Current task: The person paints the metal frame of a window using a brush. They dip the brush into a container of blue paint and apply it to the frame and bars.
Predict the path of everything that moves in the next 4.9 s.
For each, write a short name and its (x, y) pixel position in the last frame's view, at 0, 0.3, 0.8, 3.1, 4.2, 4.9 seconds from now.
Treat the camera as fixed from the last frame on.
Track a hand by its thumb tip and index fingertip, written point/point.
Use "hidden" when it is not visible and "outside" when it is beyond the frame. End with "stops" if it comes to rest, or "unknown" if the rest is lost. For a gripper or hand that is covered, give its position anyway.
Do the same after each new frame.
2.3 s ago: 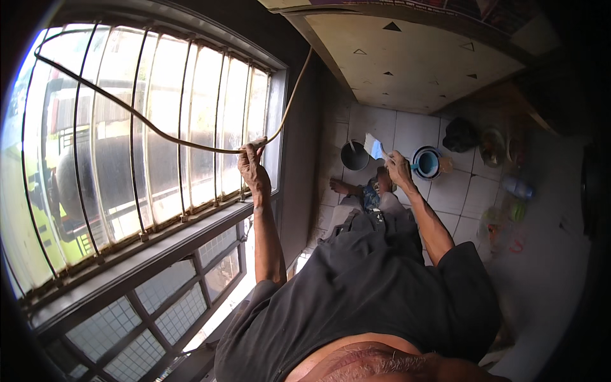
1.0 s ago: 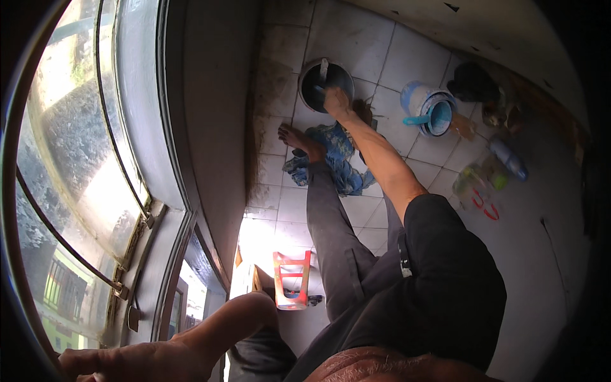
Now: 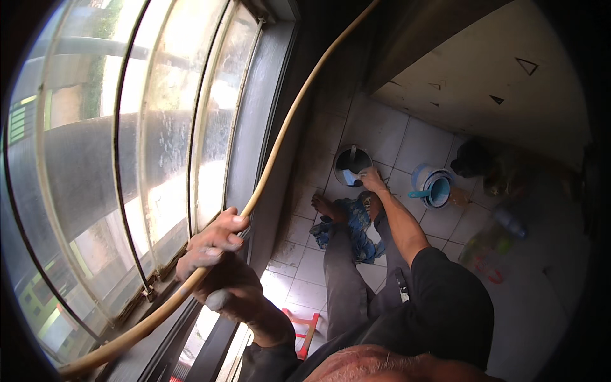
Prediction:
blue paintbrush: (354, 178) (398, 173) outside outside outside hidden
long beige cable: (224, 239) (217, 246) (218, 231) (235, 253) (243, 245) (240, 240)
left hand: (214, 314)/(210, 248) (224, 250)/(248, 229) (223, 237)/(245, 215) (244, 260)/(264, 236) (246, 258)/(266, 232) (243, 255)/(264, 228)
right hand: (360, 176)/(359, 176) (416, 188)/(411, 178) (321, 4)/outside outside outside unknown

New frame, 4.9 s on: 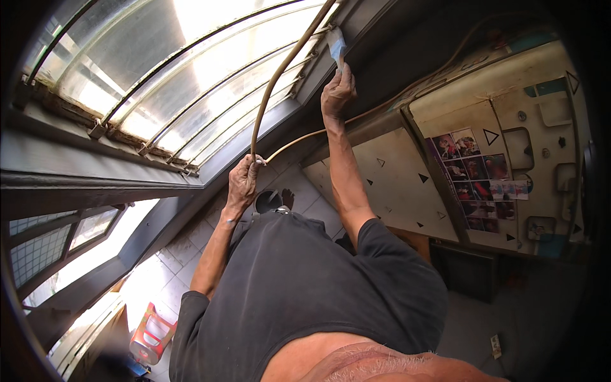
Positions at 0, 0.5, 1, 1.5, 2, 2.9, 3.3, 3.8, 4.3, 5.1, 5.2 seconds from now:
blue paintbrush: (338, 53) (327, 69) (328, 45) (355, 79) (292, 112) (292, 97) (288, 110) (294, 101) (289, 99) (289, 108) (286, 106)
long beige cable: (255, 159) (252, 159) (257, 155) (253, 154) (246, 170) (246, 168) (244, 168) (245, 169) (245, 166) (247, 168) (246, 172)
right hand: (338, 72)/(343, 66) (333, 83)/(335, 78) (329, 55)/(332, 55) (361, 92)/(359, 90) (292, 121)/(293, 117) (291, 102)/(289, 99) (289, 118)/(284, 113) (293, 111)/(289, 107) (290, 106)/(287, 103) (290, 115)/(286, 113) (290, 114)/(284, 112)

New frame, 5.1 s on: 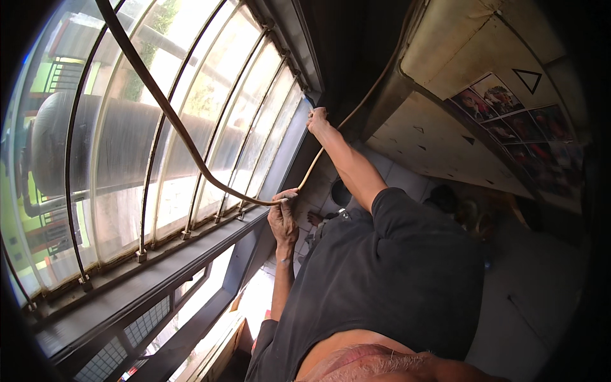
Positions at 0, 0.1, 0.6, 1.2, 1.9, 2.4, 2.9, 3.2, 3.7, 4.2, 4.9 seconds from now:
blue paintbrush: (311, 102) (309, 101) (308, 94) (312, 98) (312, 93) (307, 85) (316, 93) (314, 90) (311, 78) (317, 97) (320, 99)
right hand: (317, 108)/(311, 110) (317, 106)/(309, 108) (317, 98)/(309, 100) (320, 99)/(322, 98) (310, 97)/(314, 95) (309, 90)/(310, 90) (319, 100)/(318, 96) (312, 94)/(313, 92) (315, 93)/(314, 86) (316, 103)/(320, 101) (319, 98)/(321, 98)

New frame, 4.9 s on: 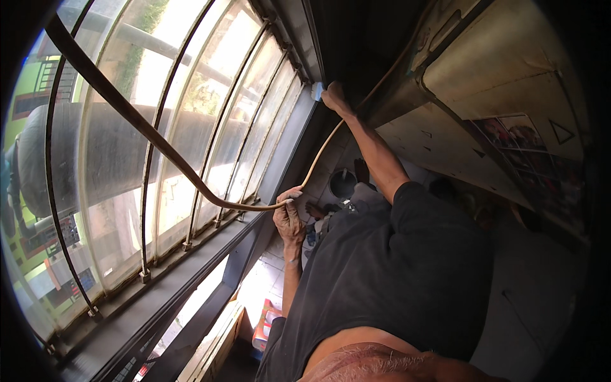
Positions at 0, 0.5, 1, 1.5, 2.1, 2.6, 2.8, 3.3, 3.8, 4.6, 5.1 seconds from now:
blue paintbrush: (320, 92) (313, 89) (312, 90) (318, 96) (326, 97) (311, 96) (307, 98) (307, 99) (305, 99) (322, 97) (307, 95)
long beige cable: (282, 204) (283, 205) (285, 203) (284, 202) (287, 206) (292, 209) (291, 210) (291, 209) (291, 208) (290, 208) (296, 212)
right hand: (319, 91)/(321, 90) (318, 93)/(320, 94) (320, 92)/(323, 95) (322, 99)/(325, 104) (329, 103)/(330, 106) (313, 101)/(310, 108) (309, 101)/(304, 107) (311, 100)/(306, 104) (301, 103)/(298, 105) (325, 107)/(326, 106) (317, 96)/(320, 90)

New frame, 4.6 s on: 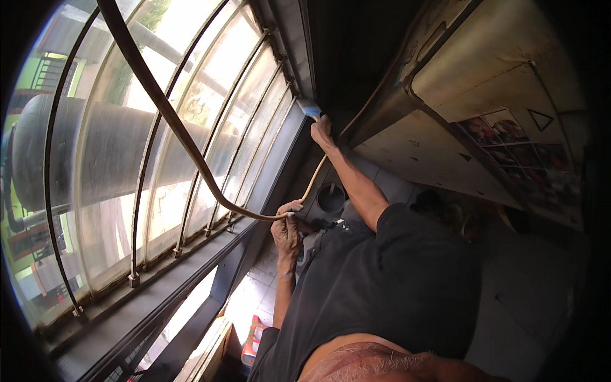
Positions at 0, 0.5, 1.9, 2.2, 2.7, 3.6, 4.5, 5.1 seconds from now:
blue paintbrush: (312, 112) (299, 109) (318, 106) (305, 101) (287, 138) (307, 96) (309, 84) (306, 72)
long beige cable: (282, 216) (287, 220) (287, 217) (287, 218) (288, 219) (283, 213) (282, 208) (277, 204)
right hand: (315, 121)/(316, 121) (308, 110)/(311, 104) (317, 123)/(323, 123) (304, 110)/(306, 111) (286, 152)/(288, 154) (311, 101)/(313, 105) (313, 95)/(312, 91) (312, 86)/(315, 86)

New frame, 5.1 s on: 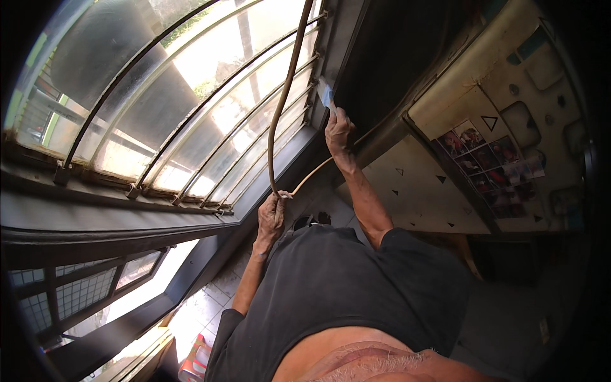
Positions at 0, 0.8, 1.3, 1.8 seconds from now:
blue paintbrush: (328, 98) (343, 75) (328, 51) (362, 23)
right hand: (329, 110)/(331, 111) (350, 88)/(353, 89) (333, 51)/(339, 56) (369, 41)/(373, 39)

